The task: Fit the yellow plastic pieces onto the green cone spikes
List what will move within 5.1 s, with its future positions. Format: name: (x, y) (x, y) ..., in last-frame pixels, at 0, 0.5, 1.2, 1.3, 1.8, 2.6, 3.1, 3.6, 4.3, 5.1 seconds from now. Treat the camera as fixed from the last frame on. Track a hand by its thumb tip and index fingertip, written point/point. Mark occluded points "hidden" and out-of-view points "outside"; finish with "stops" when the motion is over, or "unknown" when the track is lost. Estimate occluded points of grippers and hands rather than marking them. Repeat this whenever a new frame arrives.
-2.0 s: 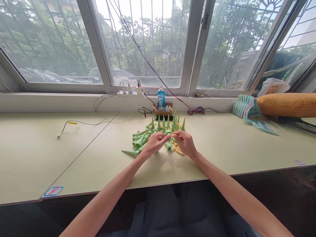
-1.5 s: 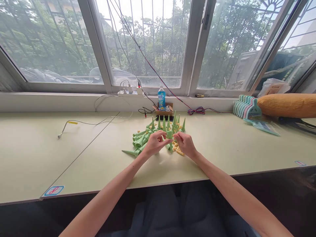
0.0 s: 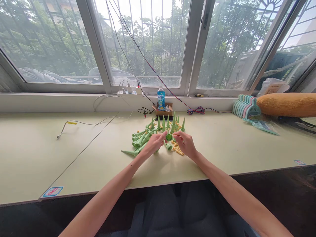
left hand: (168, 132)/(163, 145) (172, 139)/(172, 137) (167, 131)/(168, 143) (168, 132)/(169, 145) (171, 136)/(165, 146) (170, 135)/(170, 134) (165, 129)/(162, 145) (170, 133)/(159, 143) (171, 137)/(170, 136) (166, 130)/(167, 140)

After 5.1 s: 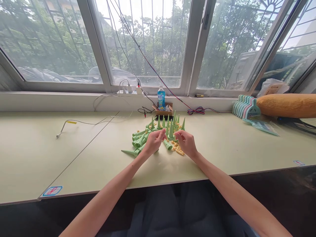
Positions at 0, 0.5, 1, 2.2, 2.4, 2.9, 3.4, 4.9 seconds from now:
left hand: (166, 130)/(167, 140) (169, 132)/(171, 145) (172, 139)/(168, 146) (170, 134)/(169, 135) (166, 129)/(169, 141) (168, 130)/(166, 145) (169, 131)/(165, 145) (172, 142)/(168, 141)

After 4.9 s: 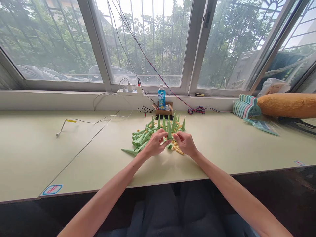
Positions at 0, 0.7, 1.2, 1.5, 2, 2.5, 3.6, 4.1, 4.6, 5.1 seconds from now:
left hand: (172, 141)/(169, 141) (168, 132)/(168, 133) (171, 134)/(167, 142) (172, 135)/(167, 141) (172, 138)/(168, 134) (168, 131)/(168, 135) (172, 137)/(171, 137) (172, 140)/(172, 134) (172, 137)/(171, 133) (170, 132)/(166, 144)
right hand: (174, 135)/(176, 141) (177, 132)/(176, 136) (174, 134)/(172, 135) (174, 135)/(172, 136) (174, 134)/(175, 140) stops

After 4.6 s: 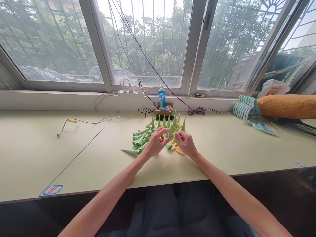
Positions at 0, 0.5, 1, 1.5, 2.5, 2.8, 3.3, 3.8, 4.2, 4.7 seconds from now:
green plastic cone: (171, 132) (170, 135) (171, 139) (170, 138) (168, 144) (168, 144) (166, 139) stops
left hand: (173, 138)/(171, 133) (170, 132)/(167, 145) (173, 139)/(169, 139) (173, 138)/(169, 140) (171, 136)/(170, 132) (171, 136)/(169, 132) (171, 135)/(173, 131) (171, 133)/(170, 138) (171, 135)/(170, 141) (172, 135)/(168, 142)
right hand: (175, 134)/(178, 141) (176, 135)/(175, 140) (175, 134)/(177, 141) (175, 133)/(179, 141) (172, 137)/(174, 144) (171, 137)/(175, 144) (173, 136)/(179, 145) (171, 139)/(180, 146) (168, 143)/(174, 148) (169, 144)/(173, 148)

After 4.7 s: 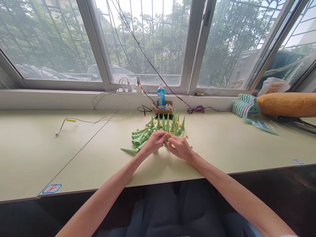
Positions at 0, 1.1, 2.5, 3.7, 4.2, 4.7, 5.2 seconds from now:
left hand: (171, 134)/(167, 141) (170, 133)/(167, 140) (171, 134)/(165, 140) (170, 133)/(165, 139) (166, 132)/(162, 138) (165, 134)/(160, 139) (168, 134)/(163, 139)
right hand: (168, 142)/(172, 147) (166, 143)/(172, 146) (167, 143)/(172, 147) (166, 143)/(173, 147) (180, 128)/(182, 137) (177, 130)/(180, 138) (173, 136)/(174, 139)

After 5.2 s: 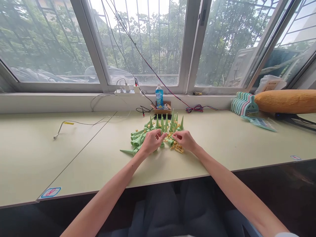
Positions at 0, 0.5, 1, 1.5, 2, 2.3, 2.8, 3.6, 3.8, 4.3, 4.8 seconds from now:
small yellow plastic piece: hidden hidden (172, 147) (171, 144) (170, 136) (169, 136) (169, 135) (172, 134) (171, 133) (170, 135) (168, 137)
left hand: (167, 134)/(162, 139) (164, 128)/(163, 133) (163, 128)/(162, 133) (160, 127)/(158, 130) (169, 139)/(169, 141) (168, 138)/(168, 139) (168, 137)/(170, 139) (165, 133)/(163, 132) (165, 134)/(162, 138) (163, 131)/(159, 137) (162, 130)/(157, 137)
right hand: (172, 136)/(173, 139) (172, 140)/(175, 144) (173, 147)/(174, 148) (171, 143)/(175, 146) (172, 135)/(173, 139) (171, 136)/(172, 139) (171, 137)/(170, 138) (173, 135)/(173, 135) (172, 135)/(173, 135) (171, 136)/(171, 137) (170, 138)/(170, 138)

